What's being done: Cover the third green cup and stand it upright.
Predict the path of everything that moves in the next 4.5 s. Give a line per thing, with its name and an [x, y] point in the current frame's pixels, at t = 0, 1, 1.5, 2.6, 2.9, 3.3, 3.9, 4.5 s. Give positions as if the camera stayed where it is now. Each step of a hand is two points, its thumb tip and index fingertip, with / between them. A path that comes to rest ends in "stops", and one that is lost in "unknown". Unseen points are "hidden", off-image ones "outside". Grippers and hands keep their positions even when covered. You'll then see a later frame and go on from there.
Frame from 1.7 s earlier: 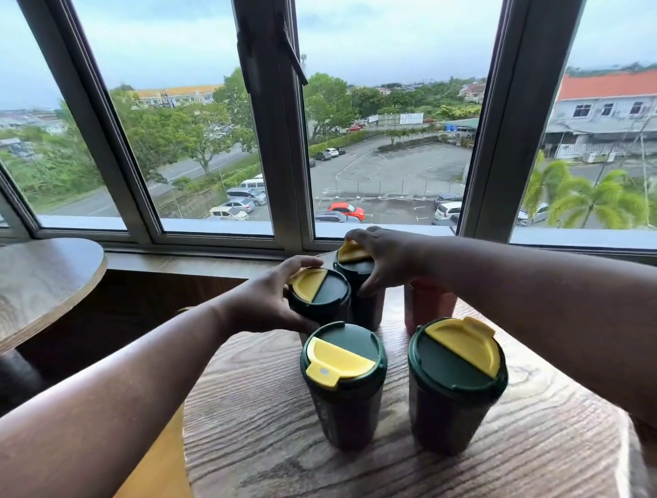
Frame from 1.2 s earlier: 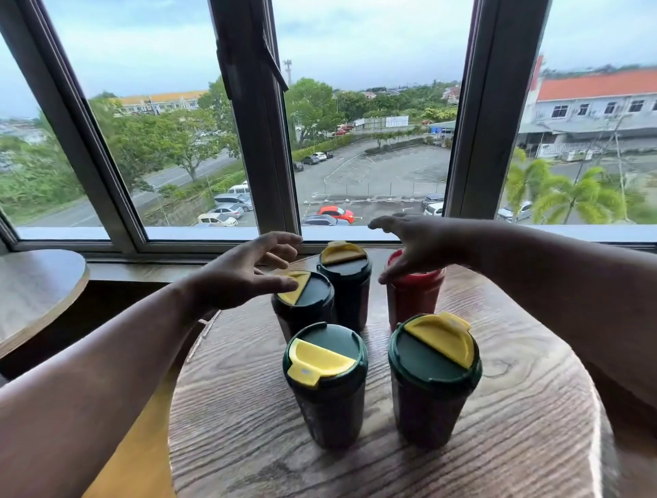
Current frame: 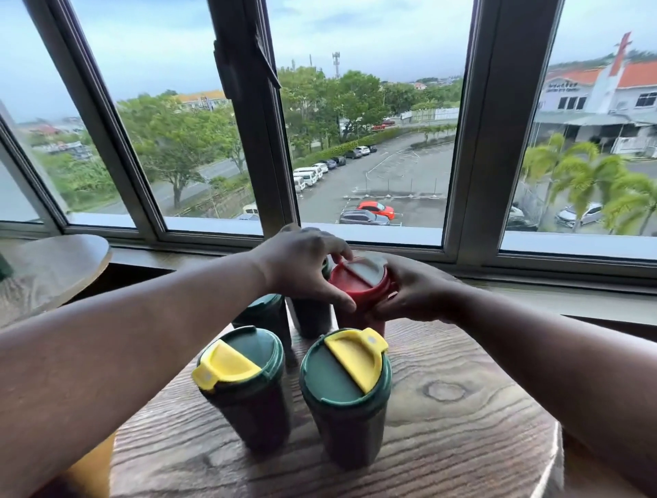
green cup with yellow flap: [247, 390] [247, 390] [251, 392] [283, 375] [280, 374] [278, 371] stops
green cup with yellow flap: [347, 397] [347, 397] [349, 398] [357, 364] [359, 362] [353, 359] stops
left hand: [357, 309]/[351, 261] [289, 308]/[288, 280] [270, 415]/[265, 319] [314, 381]/[275, 306] [305, 387]/[261, 303] [299, 382]/[251, 299] [295, 376]/[252, 301] [291, 375]/[254, 302]
right hand: [381, 323]/[357, 281] [378, 284]/[374, 251] [369, 419]/[306, 322] [330, 378]/[355, 304] [346, 390]/[359, 304] [341, 387]/[356, 304] [337, 380]/[353, 302] [341, 378]/[353, 295]

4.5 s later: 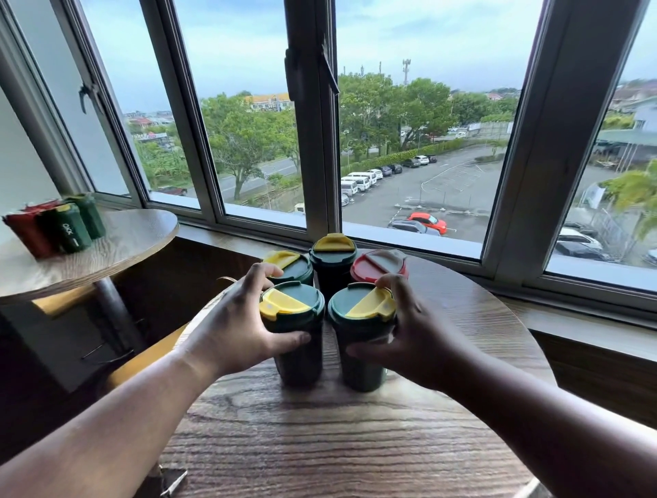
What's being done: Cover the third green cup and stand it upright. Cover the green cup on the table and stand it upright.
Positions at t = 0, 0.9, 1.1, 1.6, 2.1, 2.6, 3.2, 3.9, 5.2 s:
left hand: [307, 339]/[285, 273] [315, 337]/[288, 274] [313, 337]/[287, 275] [309, 320]/[285, 272] [209, 303]/[197, 305] outside unknown
right hand: [349, 349]/[372, 281] [350, 344]/[376, 288] [349, 344]/[375, 287] [352, 314]/[374, 272] [275, 292]/[281, 292] outside outside unknown

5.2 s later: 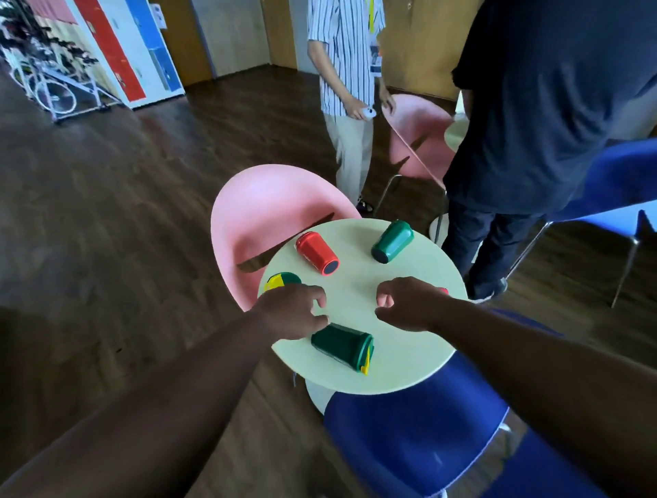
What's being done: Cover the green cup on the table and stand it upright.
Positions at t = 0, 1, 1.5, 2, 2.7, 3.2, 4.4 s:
green cup with yellow flap: [344, 346] [355, 346] [363, 302] [357, 299] stops
green cup with yellow flap: [281, 283] [281, 283] [281, 283] [281, 283] [294, 297] [304, 301] [325, 294]
left hand: [331, 317]/[323, 306] [340, 357]/[352, 335] [360, 325]/[358, 299] [354, 320]/[354, 292] [299, 293]/[306, 267] [288, 305]/[304, 274] [331, 278]/[330, 266]
right hand: [376, 309]/[379, 307] [357, 345]/[373, 347] [347, 310]/[385, 289] [346, 314]/[376, 287] [326, 289]/[336, 277] [301, 286]/[310, 284] [342, 275]/[338, 273]

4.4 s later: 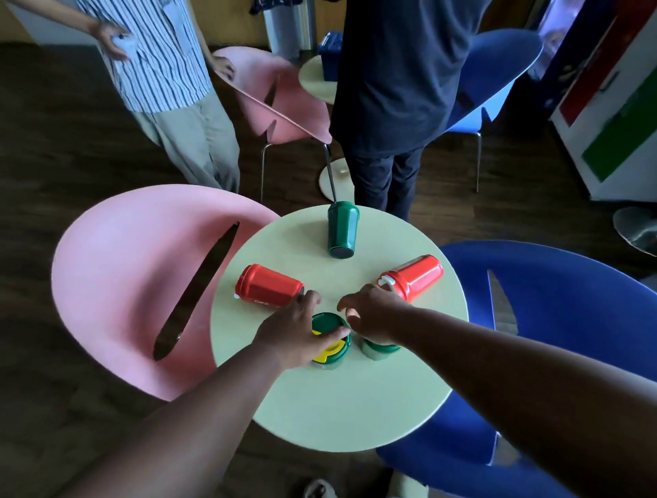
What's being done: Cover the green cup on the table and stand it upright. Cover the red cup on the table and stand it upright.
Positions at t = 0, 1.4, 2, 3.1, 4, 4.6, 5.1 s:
red cup with white flap: [269, 287] [286, 283] [302, 291] [307, 299] [307, 305] stops
green cup with yellow flap: [343, 229] [343, 229] [343, 229] [343, 229] [341, 225] [333, 242] [329, 249]
left hand: [346, 327]/[320, 307] [285, 281]/[269, 252] [305, 314]/[295, 256] [301, 316]/[313, 264] [340, 228]/[323, 213] [337, 258]/[325, 230] [330, 272]/[318, 238]
right hand: [350, 312]/[337, 310] [287, 286]/[288, 267] [309, 282]/[311, 271] [319, 280]/[325, 279] [350, 228]/[355, 225] [342, 260]/[355, 241] [342, 275]/[352, 248]

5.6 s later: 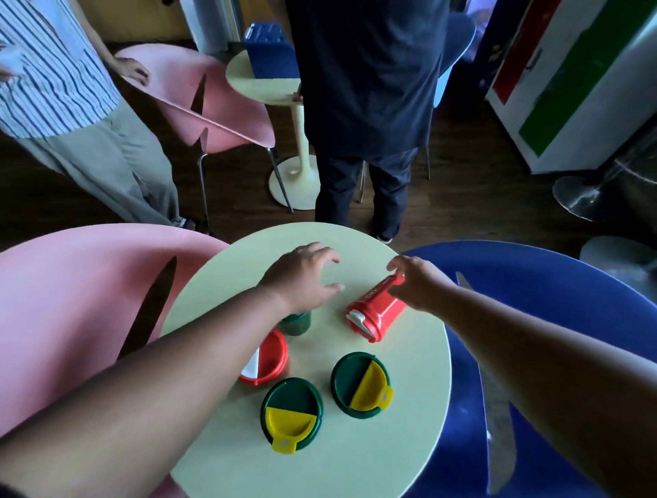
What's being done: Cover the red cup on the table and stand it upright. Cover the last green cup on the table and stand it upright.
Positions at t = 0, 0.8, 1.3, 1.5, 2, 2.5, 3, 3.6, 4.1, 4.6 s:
green cup with yellow flap: [360, 384] [360, 384] [360, 384] [360, 384] [360, 384] [360, 384] [360, 384] [360, 384] [351, 385] [351, 365]
red cup with white flap: [265, 357] [265, 357] [265, 357] [265, 357] [265, 357] [265, 357] [265, 357] [270, 350] [269, 346] [273, 344]
green cup with yellow flap: [295, 322] [295, 322] [295, 322] [295, 322] [297, 307] [293, 304] stops
red cup with white flap: [378, 308] [388, 302] [356, 305] [351, 307] [354, 307] [340, 307] [333, 308] [341, 311] stops
left hand: [341, 286]/[337, 260] [373, 318]/[384, 285] [359, 288]/[360, 280] [356, 286]/[355, 278] [319, 287]/[313, 264] [297, 325]/[296, 275] [297, 327]/[303, 277] [280, 354]/[263, 311] [285, 374]/[259, 316] [288, 370]/[264, 313]
right hand: [392, 287]/[388, 267] [380, 325]/[394, 281] [361, 299]/[365, 302] [359, 299]/[361, 307] [350, 308]/[362, 277] [334, 333]/[339, 277] [330, 337]/[329, 280] [331, 343]/[338, 311] [347, 430]/[347, 350] [349, 399]/[353, 329]

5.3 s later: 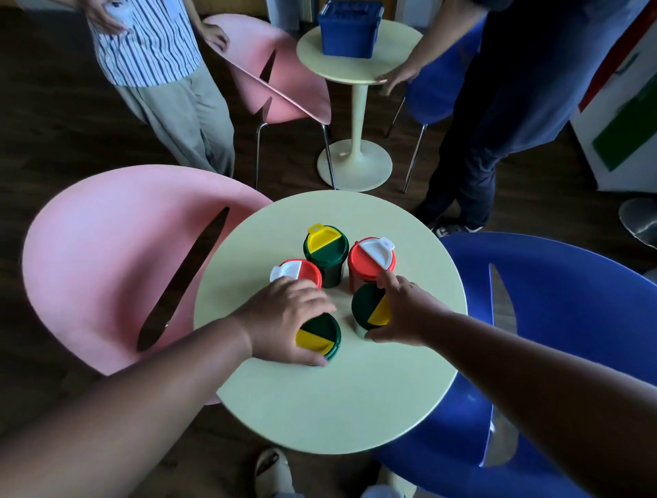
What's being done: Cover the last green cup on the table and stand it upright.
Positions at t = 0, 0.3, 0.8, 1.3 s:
green cup with yellow flap: [317, 337] [318, 339] [327, 327] [328, 327]
left hand: [327, 360]/[333, 308] [309, 364]/[338, 300] [321, 349]/[343, 283] [323, 350]/[345, 286]

